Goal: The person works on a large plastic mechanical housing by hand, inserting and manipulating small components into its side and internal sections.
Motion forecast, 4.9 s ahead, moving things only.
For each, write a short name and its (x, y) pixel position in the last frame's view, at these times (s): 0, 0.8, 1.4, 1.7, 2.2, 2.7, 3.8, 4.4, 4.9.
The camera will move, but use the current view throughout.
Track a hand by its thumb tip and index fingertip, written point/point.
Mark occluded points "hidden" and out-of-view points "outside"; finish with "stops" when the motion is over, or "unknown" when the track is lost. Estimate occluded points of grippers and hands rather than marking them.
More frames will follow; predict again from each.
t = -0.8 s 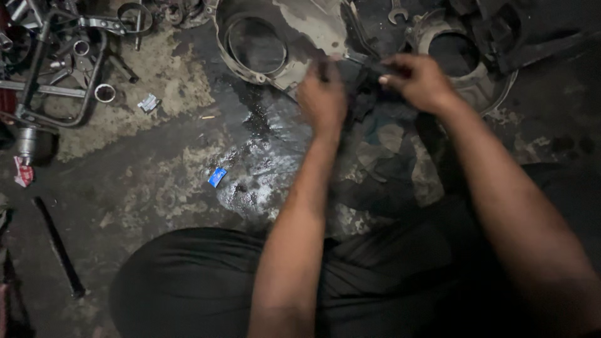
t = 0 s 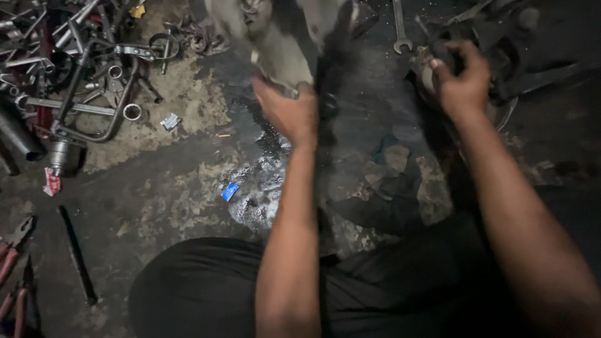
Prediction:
large grey plastic housing: (291, 36) (339, 59) (349, 51) (348, 52) (349, 54) (344, 49) (348, 47) (352, 45) (347, 53)
small dark scraper tool: (434, 43) (414, 72) (381, 110) (386, 107) (378, 120) (390, 101) (385, 116) (393, 121) (393, 121)
left hand: (299, 87)/(261, 75) (308, 103)/(295, 93) (320, 100)/(296, 81) (319, 106)/(299, 89) (318, 107)/(298, 87) stops
right hand: (434, 66)/(445, 51) (410, 98)/(411, 81) (380, 113)/(382, 105) (387, 114)/(387, 106) (375, 123)/(376, 114) (391, 113)/(390, 100) (384, 119)/(386, 110) (387, 124)/(395, 114) (389, 122)/(389, 118)

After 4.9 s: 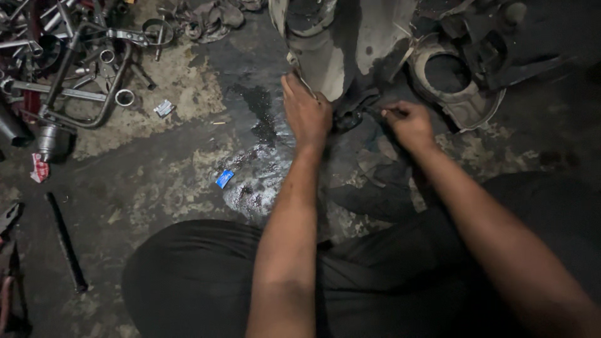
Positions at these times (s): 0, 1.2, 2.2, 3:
small dark scraper tool: (387, 112) (376, 117) (386, 118) (375, 115)
right hand: (383, 113)/(384, 109) (375, 123)/(382, 112) (377, 126)/(378, 119) (372, 121)/(375, 114)

